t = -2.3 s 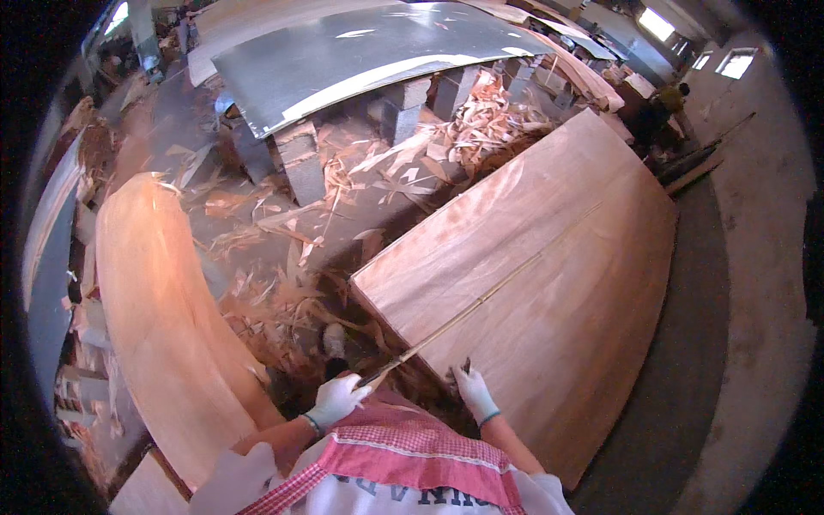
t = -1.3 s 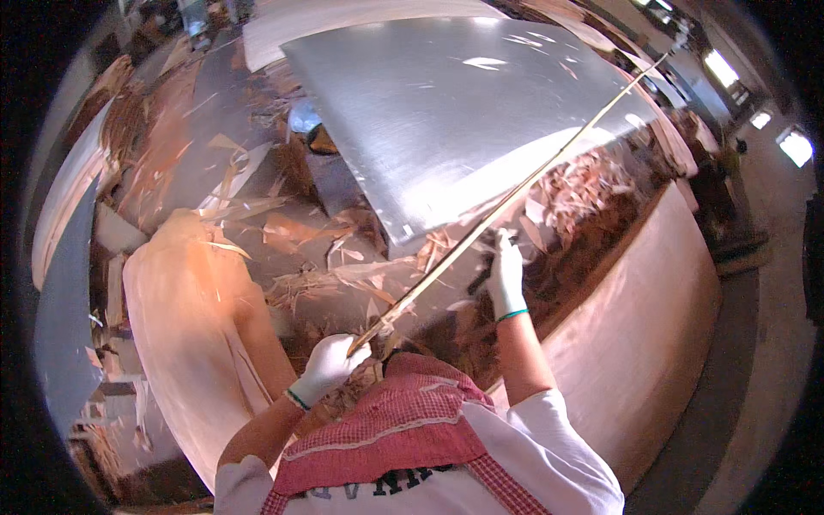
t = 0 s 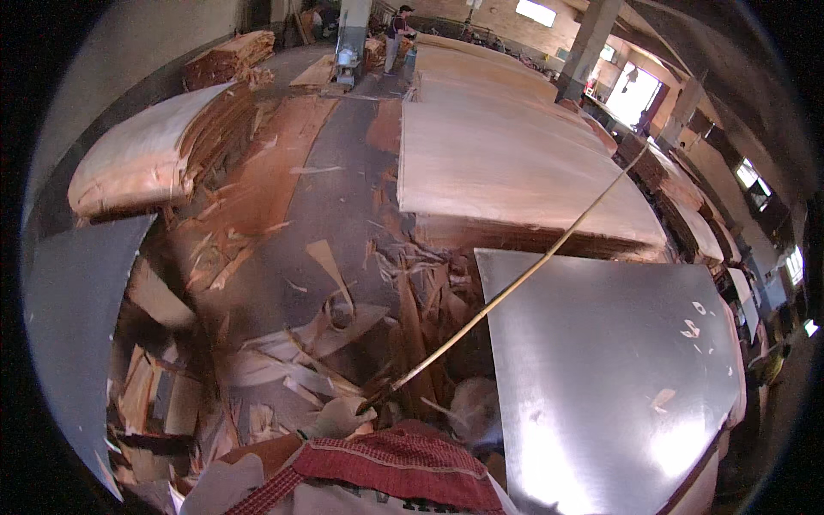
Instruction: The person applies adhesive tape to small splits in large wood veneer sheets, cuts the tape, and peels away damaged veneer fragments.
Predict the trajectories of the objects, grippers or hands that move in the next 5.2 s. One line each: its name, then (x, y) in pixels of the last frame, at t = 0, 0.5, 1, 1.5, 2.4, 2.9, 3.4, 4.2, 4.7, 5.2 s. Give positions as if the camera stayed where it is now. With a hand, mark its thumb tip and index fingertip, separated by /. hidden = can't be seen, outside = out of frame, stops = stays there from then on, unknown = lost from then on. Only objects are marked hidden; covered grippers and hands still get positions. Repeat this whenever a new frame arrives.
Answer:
long bamboo stick: (547, 255) (454, 164) (429, 121) (444, 150) (443, 138) hidden hidden (384, 132) (393, 92) (399, 87)
small dark knife: hidden (381, 281) (398, 248) (409, 227) (436, 132) (420, 128) (407, 177) (408, 189) (414, 181) (456, 158)
large veneer sheet with holes: (528, 187) (528, 187) (528, 187) (528, 187) (449, 126) (470, 133) (469, 152) (459, 155) (464, 128) (456, 112)
left hand: (374, 412)/(365, 408) (335, 272)/(329, 277) (352, 163)/(348, 168) (373, 158)/(366, 160) (394, 135)/(388, 137) (392, 155)/(391, 159) (395, 146)/(393, 147) (403, 132)/(396, 139) (412, 94)/(402, 99) (415, 87)/(406, 92)
right hand: (576, 461)/(569, 458) (386, 282)/(386, 278) (425, 334)/(434, 341) (404, 222)/(405, 228) (432, 130)/(434, 133) (417, 126)/(419, 130) (405, 173)/(407, 177) (407, 185)/(404, 191) (412, 180)/(412, 185) (453, 155)/(450, 161)

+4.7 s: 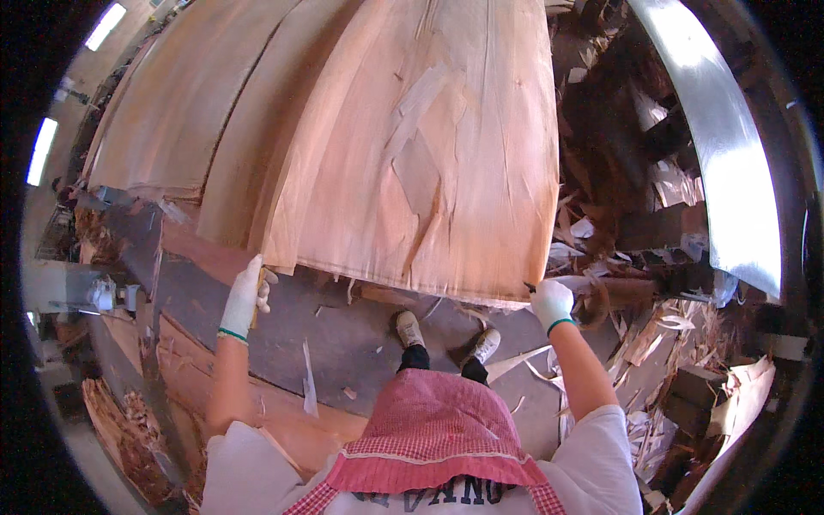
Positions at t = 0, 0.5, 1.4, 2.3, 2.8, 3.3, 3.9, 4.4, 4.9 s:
long bamboo stick: (255, 313) (238, 297) (76, 197) (203, 266) (316, 267) (525, 296) (631, 463) (714, 441) hidden
small dark knife: (530, 287) (568, 210) outside (484, 141) (440, 215) hidden hidden hidden (801, 290)
large veneer sheet with holes: (425, 135) (410, 141) (274, 77) (367, 158) (349, 163) (344, 122) (455, 112) (701, 188) (763, 154)
left hand: (257, 255)/(271, 283) (241, 245)/(254, 273) (82, 154)/(83, 150) (200, 215)/(222, 240) (300, 252)/(332, 271) (351, 303)/(362, 294) (331, 313)/(330, 304) (476, 312)/(470, 308) (702, 203)/(703, 194)
right hand: (533, 292)/(542, 295) (557, 213)/(561, 222) unknown

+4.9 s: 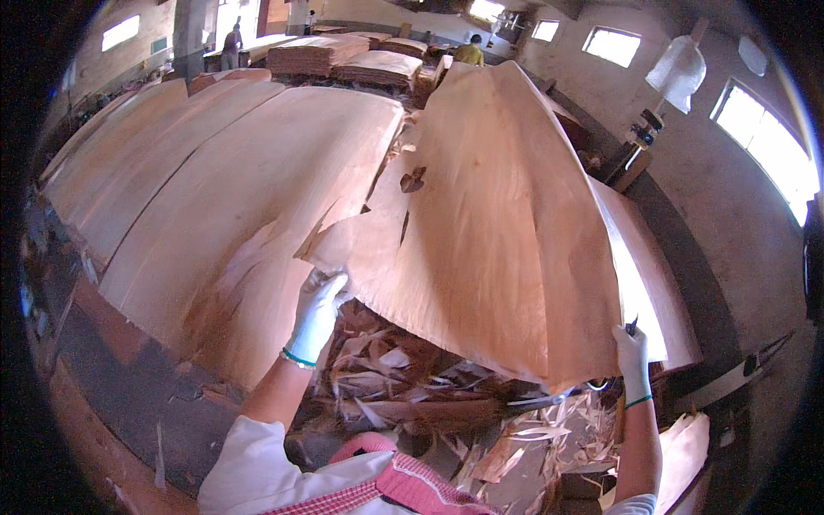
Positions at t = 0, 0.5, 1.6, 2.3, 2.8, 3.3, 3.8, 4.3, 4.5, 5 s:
long bamboo stick: hidden hidden (622, 372) hidden hidden (628, 366) (634, 356) (641, 363) (640, 360) (669, 365)
small dark knife: (631, 327) (655, 319) (618, 342) hidden hidden hidden (633, 359) (642, 372) (641, 363) hidden
large veneer sheet with holes: (483, 212) (576, 245) (538, 249) (538, 257) (560, 249) (561, 261) (577, 248) (579, 247) (579, 243) (591, 247)
left hand: (339, 278)/(340, 270) (500, 315)/(495, 308) (463, 455)/(461, 460) (516, 410)/(508, 407) (555, 343)/(540, 331) (546, 345)/(531, 331) stops
right hand: (617, 329)/(616, 338) (648, 321)/(649, 329) (614, 342)/(616, 344) (615, 370)/(615, 365) (609, 369)/(610, 366) (630, 373)/(627, 374) (631, 359)/(633, 361) (639, 370)/(641, 374) (639, 363)/(641, 366) (671, 388)/(673, 389)

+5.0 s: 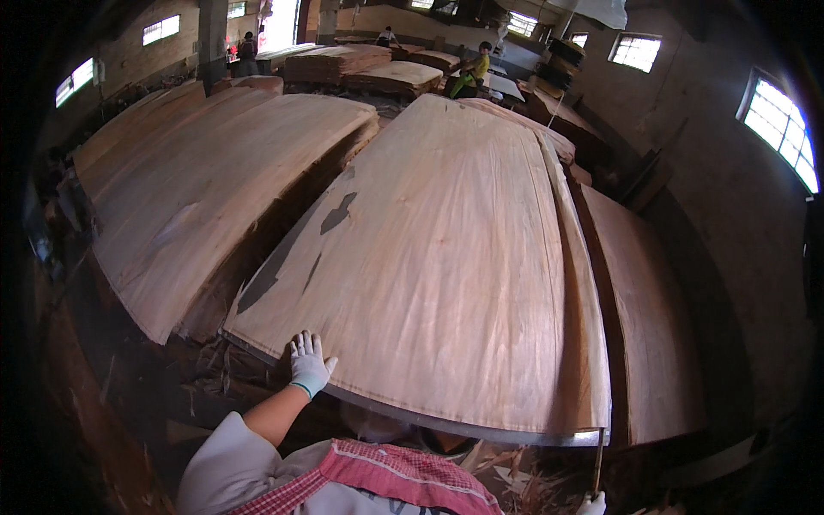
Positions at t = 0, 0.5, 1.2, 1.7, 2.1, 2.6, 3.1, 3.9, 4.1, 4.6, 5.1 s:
long bamboo stick: (600, 451) (576, 255) (421, 260) (416, 252) (413, 251) (414, 256) (409, 257) (399, 269) (405, 265) (448, 250) (448, 250)
small dark knife: hidden hidden hidden hidden (529, 441) (526, 438) (531, 436) (531, 438) (534, 435) (491, 477) outside
large veneer sheet with holes: (438, 238) (438, 243) (424, 257) (420, 254) (428, 253) (420, 263) (406, 265) (403, 278) (399, 273) (462, 290) (462, 290)
left hand: (335, 359)/(315, 335) (334, 358)/(315, 334) (335, 367)/(337, 375) (304, 357)/(311, 364) (302, 357)/(303, 359) (308, 354)/(307, 355) (303, 358)/(305, 363) (299, 362)/(304, 367) (299, 360)/(304, 367) (319, 355)/(319, 372) (379, 394)/(372, 406)
right hand: (587, 490)/(593, 491) (576, 439)/(574, 447) (518, 427)/(512, 427) (547, 416)/(541, 421) (536, 425)/(535, 428) (529, 424)/(526, 428) (536, 423)/(532, 427) (535, 423)/(532, 425) (538, 424)/(535, 429) (489, 472)/(487, 479) outside

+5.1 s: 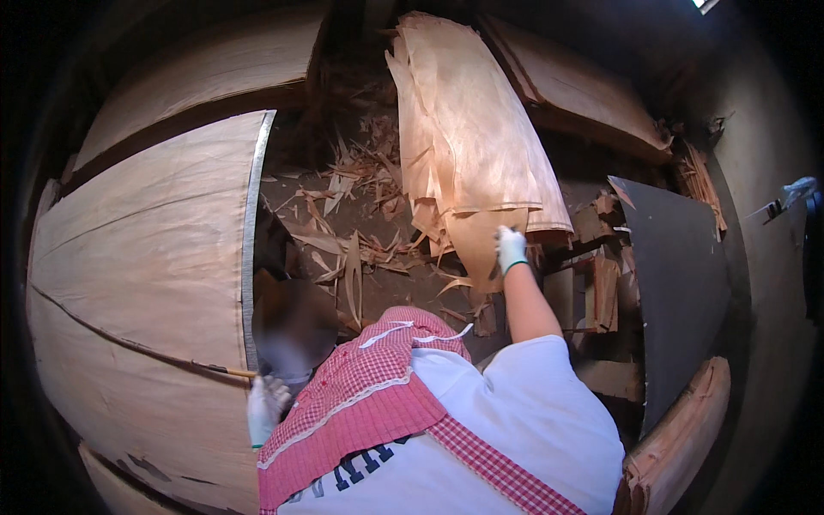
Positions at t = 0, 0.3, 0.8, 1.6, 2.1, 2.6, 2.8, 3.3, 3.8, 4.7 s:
small dark knife: (511, 230) hidden hidden (494, 124) (444, 236) hidden hidden hidden hidden outside
narrow tan veneer piece: (470, 180) (469, 206) (476, 165) (454, 175) (447, 127) (393, 295) (385, 321) (169, 293) (161, 489) (156, 484)
left hand: (254, 376)/(270, 377) (317, 374)/(327, 374) (359, 382)/(369, 384) (326, 239)/(321, 232) (352, 183)/(350, 186) (399, 446)/(381, 428) (430, 458)/(402, 452) outside unknown
right hand: (499, 225)/(498, 233) (527, 180)/(526, 184) (545, 142)/(544, 146) (483, 131)/(487, 121) (437, 248)/(434, 237) (396, 149)/(385, 159) (360, 115)/(352, 127) (149, 347)/(160, 314) (87, 440)/(83, 412) outside

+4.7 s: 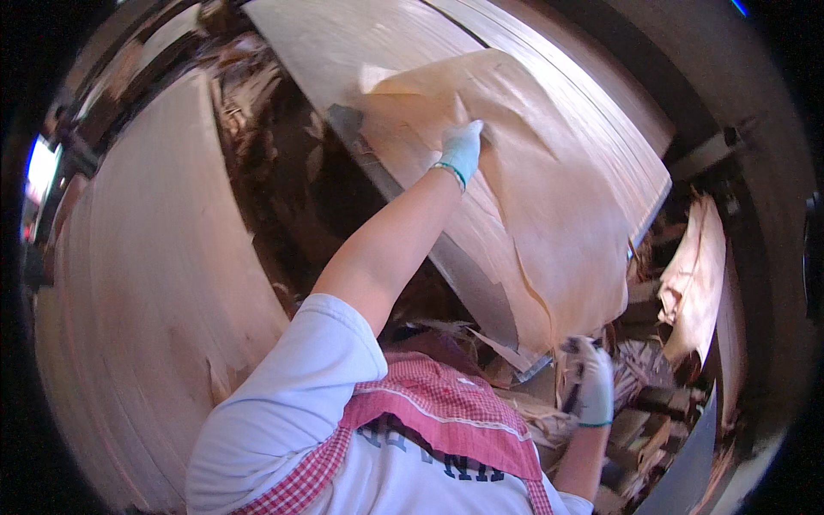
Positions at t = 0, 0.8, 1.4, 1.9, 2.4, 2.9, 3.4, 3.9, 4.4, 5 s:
small dark knife: (574, 373) (580, 366) (603, 391) (590, 421) (581, 427) (582, 421) (562, 361) (531, 283) (493, 227) (340, 115)
narrow tan veneer piece: (528, 174) (508, 194) (525, 226) (516, 256) (513, 272) (514, 270) (473, 229) (486, 212) (443, 164) (406, 143)
left hand: (480, 120)/(477, 119) (446, 116)/(446, 119) (412, 146)/(407, 151) (376, 133)/(369, 134) (374, 149)/(368, 150) (370, 150)/(364, 151) (379, 155)/(377, 159) (441, 205)/(444, 190) (343, 127)/(347, 119) (333, 116)/(342, 102)
right hand: (584, 340)/(572, 346) (607, 353)/(602, 354) (595, 373)/(595, 377) (587, 411)/(587, 414) (578, 420)/(574, 427) (578, 415)/(574, 423) (590, 445)/(583, 449) (533, 299)/(535, 293) (494, 236)/(497, 240) (342, 121)/(348, 124)

